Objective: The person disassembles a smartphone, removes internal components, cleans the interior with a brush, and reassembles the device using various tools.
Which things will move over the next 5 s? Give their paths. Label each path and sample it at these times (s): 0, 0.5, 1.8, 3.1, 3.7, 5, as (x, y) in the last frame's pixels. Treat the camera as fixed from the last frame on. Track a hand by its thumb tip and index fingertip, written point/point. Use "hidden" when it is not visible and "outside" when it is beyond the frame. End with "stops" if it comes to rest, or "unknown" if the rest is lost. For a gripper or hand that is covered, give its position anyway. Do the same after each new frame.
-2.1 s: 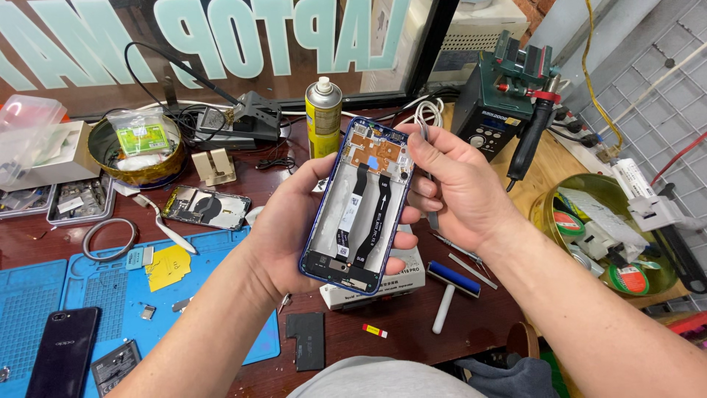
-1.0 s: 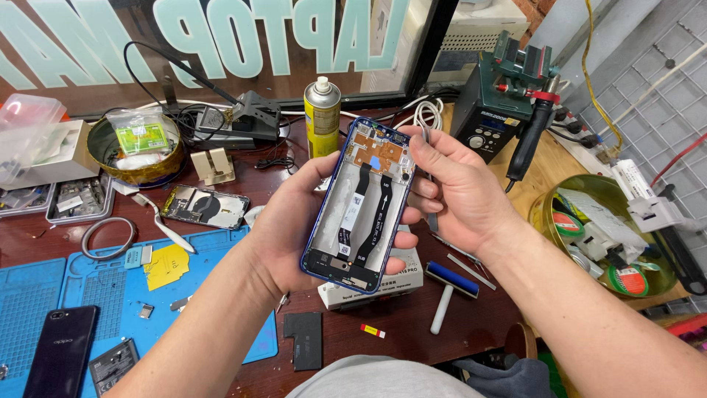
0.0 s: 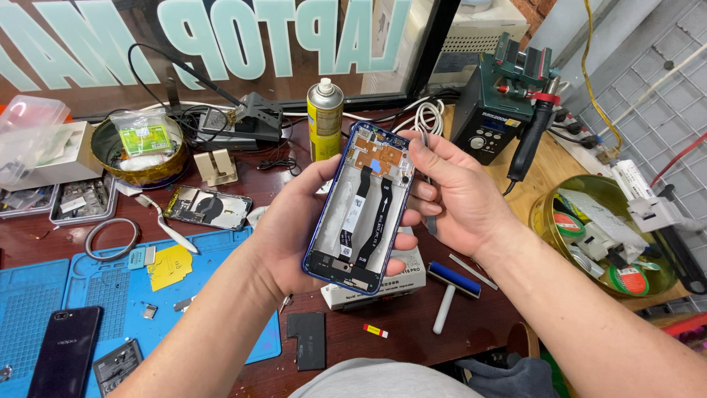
blue smartphone frame with exposed flex cables: (360, 208) (360, 208) (360, 207) (359, 214) (300, 221) (302, 240)
metal tweezers: (429, 184) (429, 185) (428, 185) (434, 194) (390, 219) (376, 195)
left hand: (337, 159)/(404, 179) (338, 160)/(404, 181) (337, 162)/(403, 183) (347, 159)/(406, 191) (270, 183)/(323, 190) (267, 203)/(327, 211)
right hand: (418, 146)/(405, 139) (419, 146)/(405, 140) (421, 147)/(407, 140) (420, 155)/(414, 158) (375, 204)/(381, 189) (365, 201)/(369, 177)

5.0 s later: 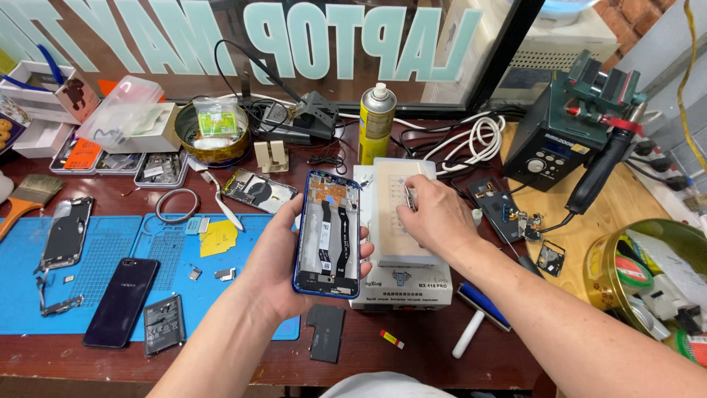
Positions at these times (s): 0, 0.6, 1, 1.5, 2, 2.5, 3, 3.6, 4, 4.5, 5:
blue smartphone frame with exposed flex cables: (329, 234) (206, 215) (123, 209) (144, 196) (285, 204) (294, 205) (286, 185) (294, 197) (304, 196) (310, 202) (317, 204)
metal tweezers: (412, 203) (401, 216) stops
white and purple toothbrush: (221, 202) (221, 202) (232, 177) (212, 136) (403, 97) (392, 102) (389, 102) (311, 124) (300, 154) (320, 131) (346, 122)
left hand: (303, 194)/(358, 211) (182, 183)/(231, 193) (94, 179)/(145, 186) (116, 158)/(170, 165) (260, 159)/(318, 169) (272, 158)/(329, 167) (267, 140)/(323, 150) (282, 140)/(327, 153) (297, 146)/(341, 161) (301, 156)/(346, 172) (306, 162)/(351, 176)
right hand: (400, 208)/(409, 184) (278, 168)/(285, 166) (236, 199)/(244, 189) (217, 163)/(211, 149) (400, 99)/(394, 85) (385, 104)/(377, 89) (385, 105)/(375, 92) (336, 144)/(302, 105) (323, 169)/(286, 132) (348, 148)/(315, 112) (357, 142)/(335, 107)

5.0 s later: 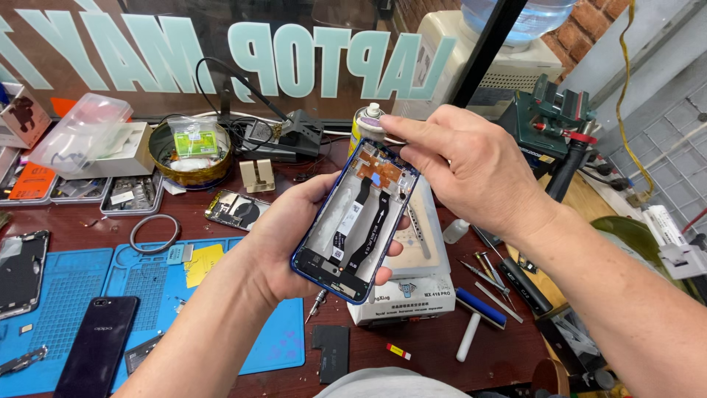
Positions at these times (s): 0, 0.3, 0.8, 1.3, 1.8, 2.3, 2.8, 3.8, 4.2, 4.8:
blue smartphone frame with exposed flex cables: (356, 221) (358, 222) (357, 221) (356, 223) (362, 220) (360, 219) (358, 221) (364, 219) (348, 177) (340, 180)
white and purple toothbrush: (403, 137) (410, 136) (388, 176) (391, 170) (413, 141) (407, 152) (392, 175) (426, 142) (482, 114) (439, 177)
left hand: (340, 180)/(392, 191) (342, 180)/(394, 192) (343, 175)/(390, 189) (343, 175)/(390, 189) (349, 176)/(399, 189) (346, 173)/(395, 193) (345, 175)/(393, 190) (352, 175)/(400, 191) (309, 128)/(385, 143) (302, 137)/(369, 139)
right hand: (401, 157)/(380, 124) (412, 157)/(392, 123) (395, 187)/(375, 153) (401, 183)/(376, 150) (412, 162)/(394, 127) (413, 170)/(396, 137) (399, 185)/(377, 154) (421, 161)/(409, 124) (470, 129)/(472, 100) (434, 183)/(423, 164)

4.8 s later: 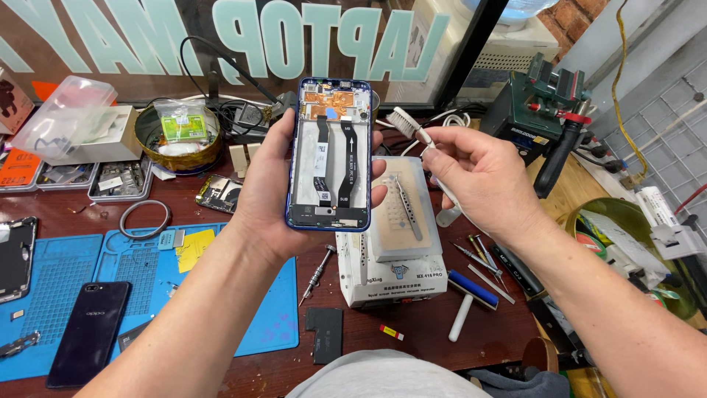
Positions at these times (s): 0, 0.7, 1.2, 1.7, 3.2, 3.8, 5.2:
blue smartphone frame with exposed flex cables: (330, 155) (342, 209) (338, 210) (339, 211) (353, 221) (348, 216) (350, 211)
white and purple toothbrush: (433, 153) (403, 171) (376, 177) (370, 175) (392, 163) (385, 165) (387, 150)
left hand: (290, 109)/(360, 112) (329, 167)/(371, 181) (325, 168)/(370, 179) (329, 166)/(369, 185) (342, 174)/(387, 197) (336, 168)/(379, 185) (340, 163)/(381, 182)
right hand: (427, 158)/(417, 139) (397, 177)/(389, 161) (383, 191)/(358, 160) (384, 184)/(354, 156) (400, 172)/(376, 143) (395, 173)/(370, 147) (393, 165)/(370, 139)

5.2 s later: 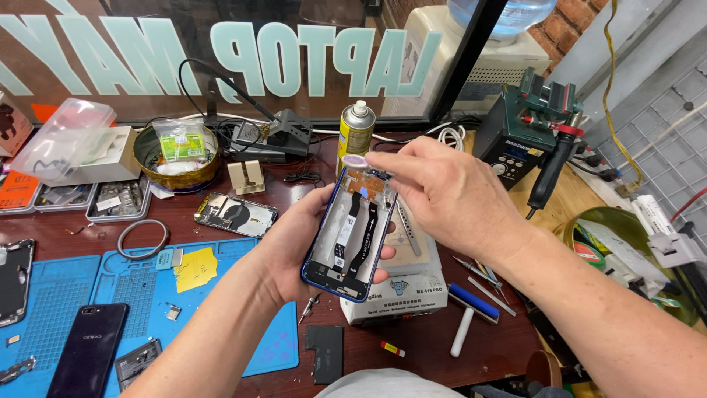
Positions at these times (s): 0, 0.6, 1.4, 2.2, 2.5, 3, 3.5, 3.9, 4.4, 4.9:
metal tweezers: (404, 222) (404, 222) (404, 222) (404, 222) (404, 222) (404, 222) (404, 222) (404, 222) (404, 222) (420, 225)
white and purple toothbrush: (384, 172) (384, 169) (393, 172) (381, 188) (380, 188) (376, 190) (409, 169) (388, 184) (455, 152) (431, 211)
left hand: (338, 185)/(379, 203) (335, 187)/(377, 205) (341, 187)/(385, 207) (336, 184)/(376, 200) (333, 184)/(374, 202) (338, 185)/(376, 201) (339, 187)/(385, 201) (337, 181)/(386, 201) (322, 189)/(375, 210) (333, 199)/(359, 209)
right hand: (390, 187)/(368, 162) (392, 187)/(369, 162) (399, 186)/(382, 162) (396, 194)/(370, 172) (393, 195)/(367, 173) (386, 198)/(362, 173) (406, 175)/(392, 143) (395, 190)/(372, 165) (450, 159)/(450, 144) (405, 223)/(421, 219)

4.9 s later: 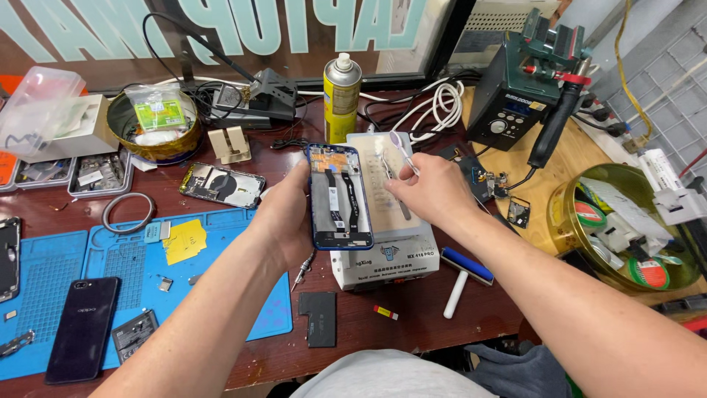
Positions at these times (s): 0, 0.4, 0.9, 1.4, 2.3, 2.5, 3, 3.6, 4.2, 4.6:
blue smartphone frame with exposed flex cables: (339, 197) (370, 186) (394, 179) (391, 187) stops
metal tweezers: (394, 186) (434, 173) (473, 158) (438, 106) (305, 83) (323, 90) (363, 235) (422, 197) (426, 182) (394, 158)
white and purple toothbrush: (416, 171) (447, 167) (481, 173) (441, 142) (331, 210) (268, 211) (288, 197) (288, 191) stops
left hand: (310, 161)/(340, 172) (350, 177)/(364, 173) (378, 171)/(374, 169) (405, 187)/(401, 168) (337, 254)/(333, 255) (280, 237)/(269, 241) (298, 219)/(284, 225) (341, 192)/(337, 192) (368, 186)/(355, 172) (370, 185)/(362, 171)
right hand: (391, 185)/(408, 181) (418, 167)/(424, 171) (449, 161)/(450, 164) (425, 111)/(424, 118) (382, 58)/(383, 70) (414, 78)/(411, 82) (381, 231)/(374, 232) (427, 188)/(416, 192) (396, 168)/(390, 170) (387, 165)/(384, 173)

